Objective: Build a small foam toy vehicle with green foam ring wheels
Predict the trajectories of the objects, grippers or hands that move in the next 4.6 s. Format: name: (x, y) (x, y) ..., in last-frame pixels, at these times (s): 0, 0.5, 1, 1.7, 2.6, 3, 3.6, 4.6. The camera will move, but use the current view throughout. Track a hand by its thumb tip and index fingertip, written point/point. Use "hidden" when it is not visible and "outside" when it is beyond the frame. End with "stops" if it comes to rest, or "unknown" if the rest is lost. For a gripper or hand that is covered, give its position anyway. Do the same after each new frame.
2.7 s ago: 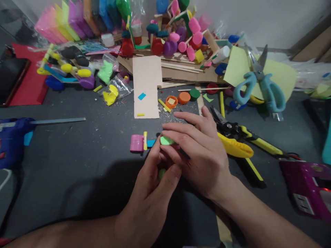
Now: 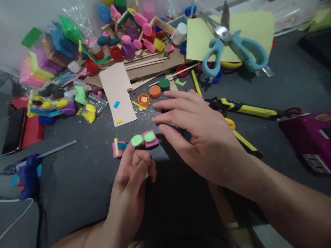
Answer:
left hand: (146, 151)/(144, 157) (148, 154)/(143, 142) (150, 152)/(149, 155) (151, 153)/(149, 148) (150, 151)/(148, 150) (151, 152)/(149, 149) (149, 153)/(149, 154) (146, 158)/(134, 132)
right hand: (162, 121)/(152, 125) (153, 141)/(151, 137) (147, 142)/(141, 141) (144, 141)/(139, 143) (149, 145)/(147, 144) (149, 143)/(148, 143) (154, 143)/(153, 148) (150, 145)/(153, 150)

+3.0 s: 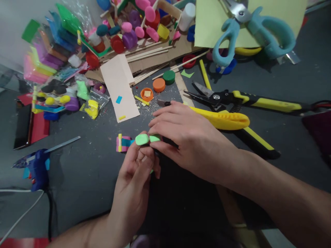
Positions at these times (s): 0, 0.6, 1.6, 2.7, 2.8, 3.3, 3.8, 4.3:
left hand: (154, 149)/(152, 146) (151, 150)/(152, 152) (149, 156)/(136, 129) (151, 153)/(143, 131) (151, 151)/(143, 131) (149, 148)/(146, 134) (150, 148)/(151, 140) (153, 151)/(156, 153)
right hand: (152, 140)/(151, 140) (157, 141)/(156, 146) (152, 143)/(156, 148) (157, 141)/(157, 143) (159, 135)/(159, 139) (153, 141)/(152, 137) (149, 142)/(149, 141) (146, 140)/(147, 147)

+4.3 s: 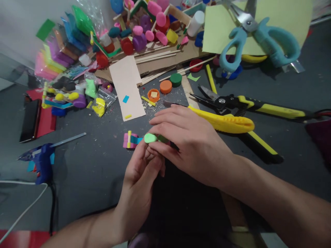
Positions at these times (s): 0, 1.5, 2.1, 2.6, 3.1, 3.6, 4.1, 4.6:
left hand: (159, 150)/(162, 152) (157, 149)/(152, 140) (181, 180)/(190, 191) (170, 148)/(169, 128) (203, 151)/(212, 138) (177, 175)/(186, 181) (173, 180)/(177, 176) (175, 182)/(176, 179)
right hand: (153, 139)/(153, 145) (161, 137)/(158, 126) (144, 225)/(139, 201) outside/(115, 188) outside/(100, 219) (158, 139)/(146, 137) (153, 143)/(150, 142) (150, 141)/(147, 139)

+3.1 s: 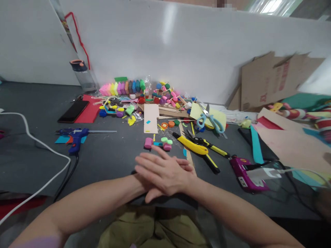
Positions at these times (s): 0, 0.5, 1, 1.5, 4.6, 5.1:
light green foam clay lump: hidden (170, 167) (168, 164) (169, 165) hidden (173, 157)
left hand: (189, 148)/(192, 147) (178, 154)/(180, 162) (177, 154)/(177, 158) (178, 154)/(176, 159) unknown
right hand: (143, 201)/(136, 169) (172, 139)/(167, 138) (169, 142)/(166, 142) (167, 141)/(164, 141) (146, 196)/(135, 165) (180, 140)/(173, 137)

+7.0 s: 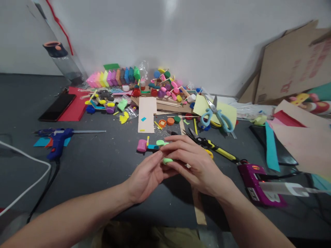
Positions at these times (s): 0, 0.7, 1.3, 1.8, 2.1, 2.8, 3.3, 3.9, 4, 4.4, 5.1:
light green foam clay lump: (168, 161) (170, 156) (169, 154) stops
left hand: (166, 150)/(175, 151) (173, 159)/(175, 147) (170, 156)/(173, 152) (169, 157)/(173, 150) stops
right hand: (168, 162)/(165, 163) (172, 157)/(165, 156) (171, 156)/(169, 158) (172, 155)/(170, 159) (171, 156)/(169, 159) (173, 156)/(169, 158) (173, 155)/(169, 156) stops

